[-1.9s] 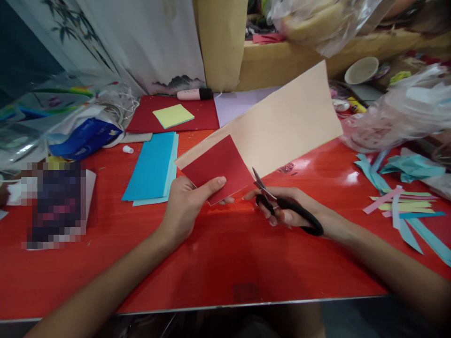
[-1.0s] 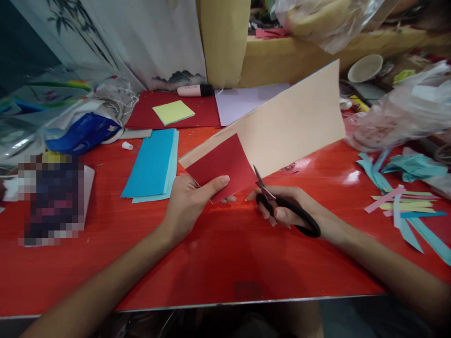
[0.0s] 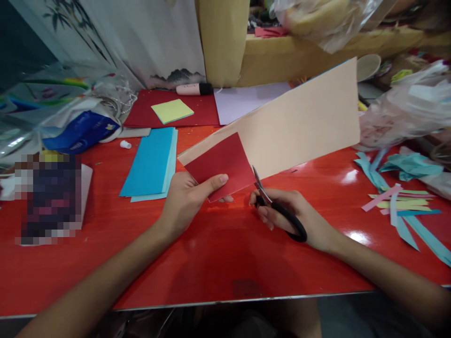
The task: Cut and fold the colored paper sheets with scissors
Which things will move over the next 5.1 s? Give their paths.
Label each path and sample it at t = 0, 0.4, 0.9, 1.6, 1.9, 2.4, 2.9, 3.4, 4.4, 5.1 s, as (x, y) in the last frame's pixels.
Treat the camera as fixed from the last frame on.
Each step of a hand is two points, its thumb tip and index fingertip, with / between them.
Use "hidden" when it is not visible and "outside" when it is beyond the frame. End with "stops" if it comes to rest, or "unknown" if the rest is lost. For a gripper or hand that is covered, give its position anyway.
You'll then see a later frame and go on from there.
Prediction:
paper stack with red square on top: (221, 166) (221, 167) (221, 167) (224, 172) (224, 172) (225, 172) (225, 172) (225, 173) (228, 176) (231, 180)
peach-topped colored paper sheets: (303, 121) (305, 121) (309, 122) (303, 132) (302, 132) (304, 133) (303, 133) (304, 134) (307, 139) (308, 145)
left hand: (229, 175)/(230, 187) (227, 175)/(231, 190) (227, 176)/(230, 190) (228, 182)/(229, 195) (229, 182)/(231, 196) (231, 182)/(232, 198) (229, 182)/(233, 198) (231, 182)/(234, 197) (234, 184)/(236, 197) (235, 186)/(237, 190)
right hand: (255, 210)/(254, 210) (255, 209)/(255, 212) (256, 210)/(257, 213) (251, 210)/(253, 209) (252, 207)/(252, 210) (255, 208)/(254, 213) (256, 211)/(256, 214) (252, 210)/(254, 210) (258, 211)/(258, 214) (252, 211)/(262, 217)

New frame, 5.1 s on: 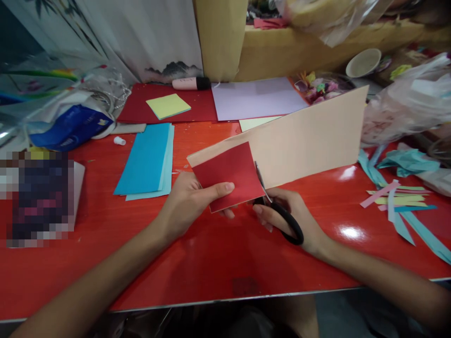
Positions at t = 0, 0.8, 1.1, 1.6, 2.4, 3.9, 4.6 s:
black-handled scissors: (272, 203) (271, 201) (269, 201) (271, 200) (270, 200) (275, 194) (275, 196)
paper stack with red square on top: (230, 177) (230, 178) (230, 178) (229, 178) (231, 180) (215, 169) (228, 181)
peach-topped colored paper sheets: (311, 140) (303, 142) (267, 150) (266, 151) (267, 153) (259, 157) (277, 161)
left hand: (234, 183)/(236, 187) (235, 186)/(237, 190) (237, 187)/(237, 196) (238, 187)/(237, 193) (238, 186)/(237, 199) (221, 175)/(218, 187) (233, 189)/(234, 198)
right hand: (251, 208)/(261, 214) (254, 208)/(259, 214) (258, 210)/(261, 216) (251, 208)/(260, 212) (254, 208)/(260, 213) (266, 200)/(256, 214) (275, 193)/(254, 213)

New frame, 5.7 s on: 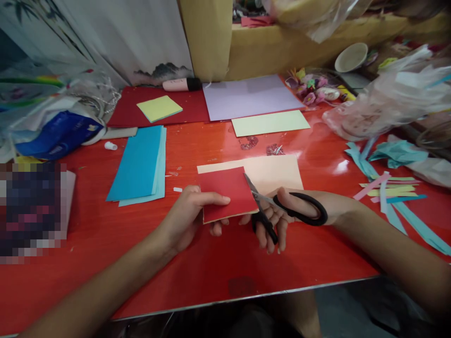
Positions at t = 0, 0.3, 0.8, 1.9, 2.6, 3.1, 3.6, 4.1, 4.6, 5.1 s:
black-handled scissors: (271, 205) (272, 200) (271, 199) (269, 201) (267, 200) (266, 198) stops
peach-topped colored paper sheets: (276, 176) (272, 162) (273, 154) (273, 152) (274, 154) (270, 157) (275, 155) stops
left hand: (232, 198)/(229, 213) (232, 196)/(229, 216) (234, 195)/(233, 215) (235, 196)/(234, 212) (235, 196)/(231, 216) (234, 195)/(230, 215) (235, 196)/(235, 210) (235, 198)/(235, 209) (236, 199)/(237, 210) (238, 198)/(240, 209)
right hand: (277, 191)/(247, 229) (266, 197)/(251, 225) (254, 205)/(250, 217) (254, 207)/(257, 216) (248, 212)/(261, 220) (246, 209)/(262, 221) (253, 203)/(257, 217) (248, 208)/(250, 211) (246, 210)/(253, 215) (246, 203)/(256, 214)

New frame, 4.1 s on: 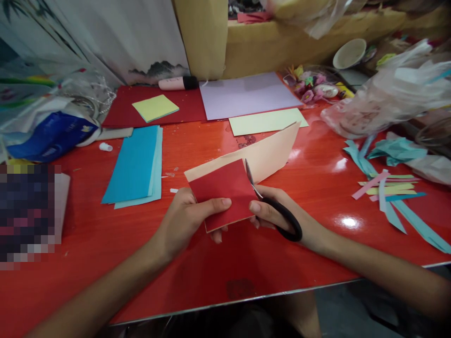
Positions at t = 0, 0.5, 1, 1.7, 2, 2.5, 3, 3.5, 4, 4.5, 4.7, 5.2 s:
paper stack with red square on top: (223, 193) (224, 194) (225, 195) (224, 195) (225, 195) (226, 196) (226, 196) (227, 197) (230, 199) stops
peach-topped colored paper sheets: (272, 153) (271, 155) (272, 156) (272, 155) (273, 156) (274, 156) (275, 156) (277, 157) (278, 157) (278, 156) (282, 158) (284, 159)
left hand: (231, 200)/(232, 210) (233, 200)/(234, 212) (235, 200)/(237, 211) (236, 202)/(240, 206) (235, 201)/(233, 214) (236, 204)/(236, 210) (237, 204)/(236, 213) (239, 205)/(236, 214) (241, 207)/(236, 217) stops
right hand: (244, 210)/(247, 212) (242, 212)/(251, 217) (242, 205)/(254, 216) (241, 207)/(249, 211) (240, 204)/(250, 210) (241, 203)/(255, 209) (241, 203)/(252, 210) (241, 204)/(249, 209) (240, 203)/(258, 211) (240, 202)/(250, 208) stops

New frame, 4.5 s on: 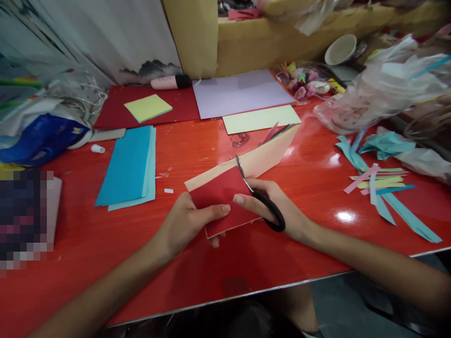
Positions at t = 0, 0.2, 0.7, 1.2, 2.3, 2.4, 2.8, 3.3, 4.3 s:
black-handled scissors: (254, 192) (252, 193) (253, 192) (255, 193) (259, 193) (261, 191) (256, 198) (275, 172) (263, 190)
paper stack with red square on top: (223, 198) (222, 197) (225, 199) (227, 202) (212, 194) (205, 187) (215, 226) (230, 179) (190, 153)
peach-topped colored paper sheets: (268, 153) (272, 155) (274, 156) (276, 156) (259, 162) stops
left hand: (233, 206)/(229, 215) (232, 205)/(228, 217) (234, 208)/(230, 217) (235, 211)/(230, 221) (220, 201)/(221, 198) (213, 198)/(214, 196) (218, 232)/(221, 233) (238, 203)/(240, 202) (202, 174)/(207, 187)
right hand: (231, 200)/(243, 206) (232, 201)/(244, 208) (233, 200)/(242, 206) (233, 201)/(242, 208) (237, 202)/(246, 206) (243, 196)/(244, 200) (236, 214)/(237, 198) (251, 180)/(255, 170) (244, 202)/(243, 203)

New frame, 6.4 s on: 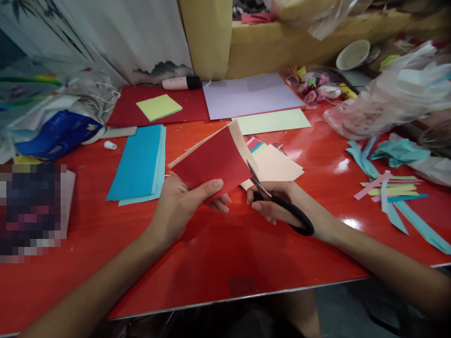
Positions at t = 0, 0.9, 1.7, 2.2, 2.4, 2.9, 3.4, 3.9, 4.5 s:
paper stack with red square on top: (213, 163) (213, 165) (217, 170) (216, 170) (218, 170) (218, 171) (219, 173) stops
left hand: (224, 181)/(226, 197) (223, 180)/(220, 202) (225, 182)/(221, 205) (226, 183)/(222, 204) (226, 185)/(224, 204) (227, 186)/(223, 209) (228, 186)/(222, 210) (229, 188)/(222, 211) (232, 189)/(223, 213)

